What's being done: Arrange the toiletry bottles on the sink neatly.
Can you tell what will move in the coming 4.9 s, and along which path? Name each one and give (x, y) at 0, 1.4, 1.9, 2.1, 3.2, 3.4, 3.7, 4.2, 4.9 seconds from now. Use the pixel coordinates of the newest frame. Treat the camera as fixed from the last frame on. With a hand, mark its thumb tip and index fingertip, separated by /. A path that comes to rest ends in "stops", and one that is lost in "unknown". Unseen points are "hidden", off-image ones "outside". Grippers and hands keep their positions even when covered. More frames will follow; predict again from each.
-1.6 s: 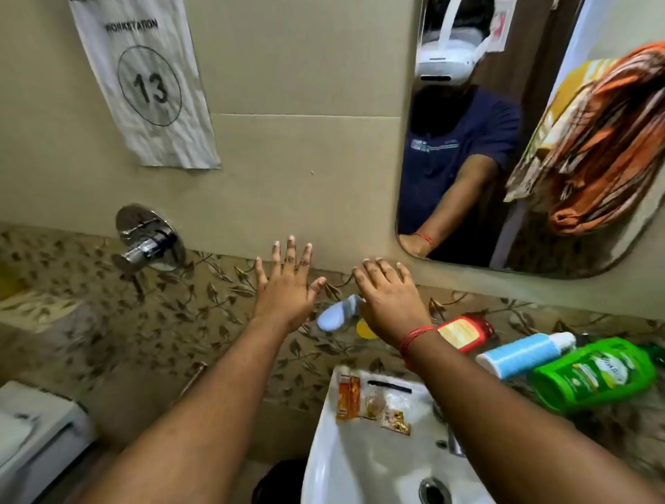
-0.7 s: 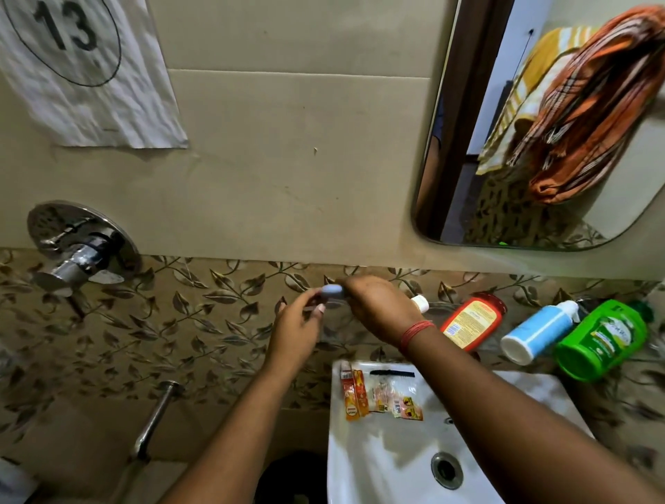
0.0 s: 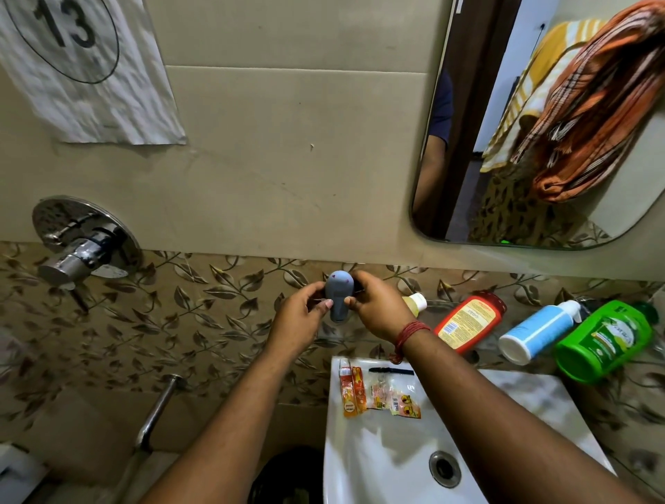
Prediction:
small yellow squeeze bottle: (412, 304) (397, 319) (407, 284) (405, 287) (397, 299) stops
left hand: (328, 301)/(326, 280) (390, 336)/(384, 303) (387, 312)/(381, 280) (385, 315)/(381, 283) (390, 321)/(376, 285) (391, 322)/(374, 286) (383, 333)/(387, 307) (448, 343)/(455, 315) (458, 354)/(450, 331)
right hand: (349, 299)/(344, 280) (399, 316)/(378, 298) (402, 287)/(398, 275) (401, 291)/(398, 276) (399, 302)/(394, 280) (400, 303)/(396, 279) (436, 300)/(429, 270) (479, 351)/(461, 322) (470, 366)/(463, 333)

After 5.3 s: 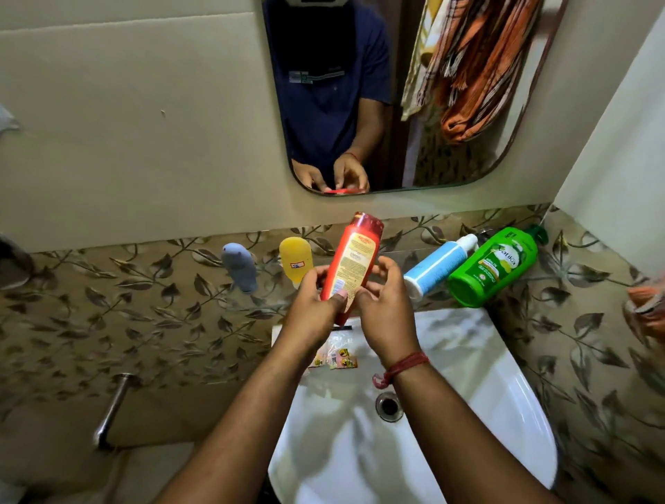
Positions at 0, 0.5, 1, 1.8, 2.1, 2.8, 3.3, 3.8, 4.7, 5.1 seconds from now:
red shampoo bottle: (351, 266) (376, 234) (363, 234) (359, 236) stops
light blue pump bottle with white top: (439, 266) (439, 266) (439, 266) (439, 266) (439, 266) (439, 266) (441, 261) (440, 236) (417, 233) (420, 231)
left hand: (341, 292)/(336, 267) (362, 264)/(367, 237) (354, 259)/(355, 240) (353, 265)/(351, 247) (354, 264)/(350, 245) (352, 282)/(355, 272) (440, 274)/(425, 256) (438, 262)/(425, 244) (412, 252)/(409, 221) (416, 256)/(408, 219)
right hand: (362, 291)/(372, 259) (374, 263)/(380, 231) (369, 243)/(366, 223) (365, 255)/(359, 232) (366, 255)/(360, 231) (397, 251)/(399, 227) (474, 244)/(464, 227) (470, 245)/(470, 231) (418, 245)/(427, 219) (423, 244)/(426, 215)

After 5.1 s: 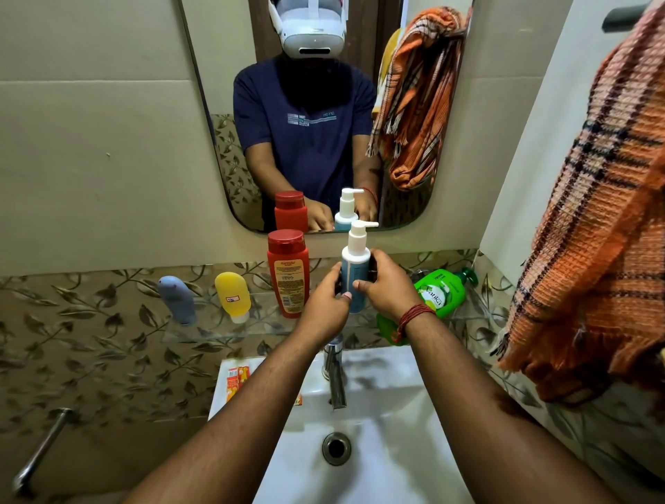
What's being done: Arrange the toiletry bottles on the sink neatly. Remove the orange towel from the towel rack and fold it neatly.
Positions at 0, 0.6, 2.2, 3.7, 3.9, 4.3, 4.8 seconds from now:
large green pump bottle: (436, 296) (436, 296) (442, 288) (425, 253) (417, 252) stops
left hand: (348, 294)/(342, 258) (348, 294)/(338, 260) (416, 319)/(411, 290) (404, 290)/(397, 269) (397, 297)/(389, 278) (363, 369)/(359, 354) (327, 432)/(307, 389)
right hand: (353, 283)/(358, 255) (354, 282)/(357, 252) (430, 304)/(454, 295) (432, 289)/(451, 266) unknown

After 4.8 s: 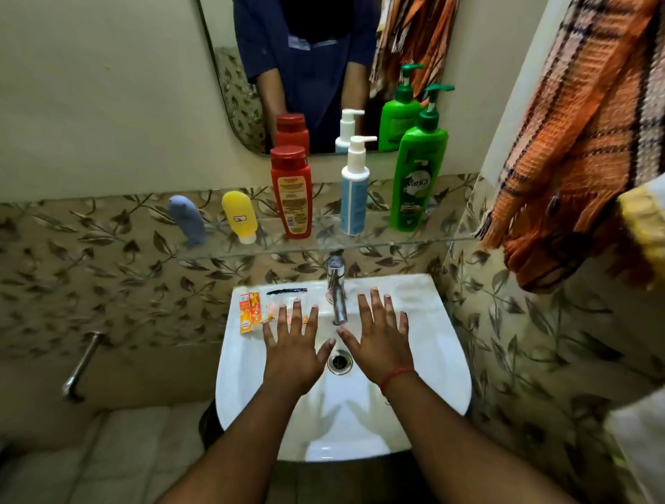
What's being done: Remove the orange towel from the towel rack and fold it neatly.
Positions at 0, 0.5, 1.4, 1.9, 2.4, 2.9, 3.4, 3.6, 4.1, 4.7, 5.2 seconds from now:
orange plaid towel: (582, 140) (582, 140) outside (590, 63) (541, 32) (491, 117) (307, 215) (264, 270) (194, 321) (223, 362) (140, 375)
left hand: (330, 336)/(312, 303) (329, 327)/(318, 291) outside (502, 119)/(529, 79) (453, 25)/(472, 46) (394, 203)/(436, 135) (262, 169)/(297, 120) (204, 125)/(283, 124) (122, 142)/(122, 103) (158, 245)/(135, 250) outside/(21, 164)
right hand: (342, 326)/(363, 293) (354, 320)/(389, 291) unknown

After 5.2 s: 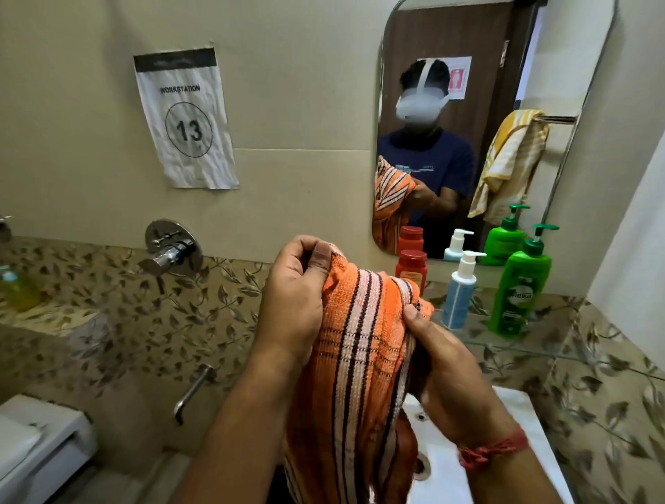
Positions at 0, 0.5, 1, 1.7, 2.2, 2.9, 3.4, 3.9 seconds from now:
orange plaid towel: (353, 369) (328, 380) (330, 363) (303, 379) (338, 349) (334, 365) (309, 347) (313, 375)
left hand: (328, 239)/(337, 251) (314, 172)/(326, 189) (274, 214)/(284, 203) (294, 196)/(307, 189) (289, 258)/(306, 256) (225, 264)/(262, 243) (134, 176)/(153, 177) (328, 225)/(321, 236)
right hand: (407, 307)/(372, 317) (326, 214)/(323, 235) (332, 208)/(356, 248) (311, 207)/(280, 200) (416, 163)/(408, 164) (357, 215)/(355, 243) (363, 201)/(370, 223) (320, 207)/(332, 212)

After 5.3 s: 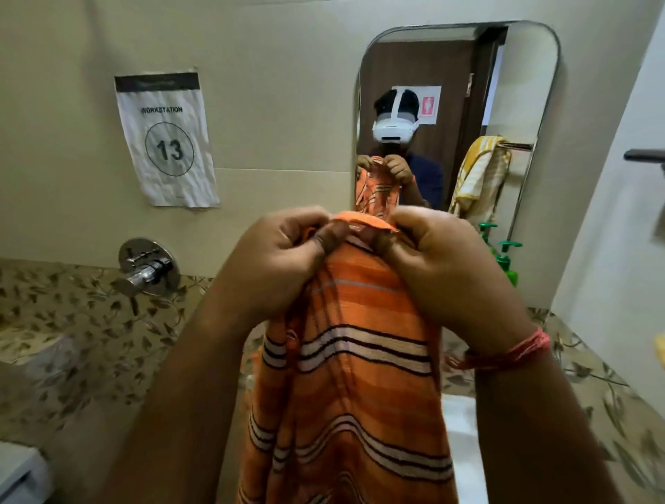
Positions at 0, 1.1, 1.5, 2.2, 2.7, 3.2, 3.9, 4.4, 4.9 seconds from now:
orange plaid towel: (348, 369) (347, 392) (357, 404) (380, 385) (393, 400) (377, 379) (369, 367) (385, 347) (391, 347)
left hand: (344, 224)/(347, 237) (314, 214)/(310, 236) (345, 235)/(343, 251) (295, 198)/(303, 214) (411, 291)/(418, 275) (392, 242)/(394, 254) (366, 281)/(359, 271) (382, 280)/(382, 236) (381, 263)/(394, 249)
right hand: (369, 229)/(379, 247) (394, 290)/(389, 297) (386, 264)/(386, 287) (425, 307)/(402, 310) (406, 267)/(396, 283) (422, 276)/(407, 267) (399, 233)/(392, 250) (395, 227)/(387, 244) (384, 228)/(379, 244)

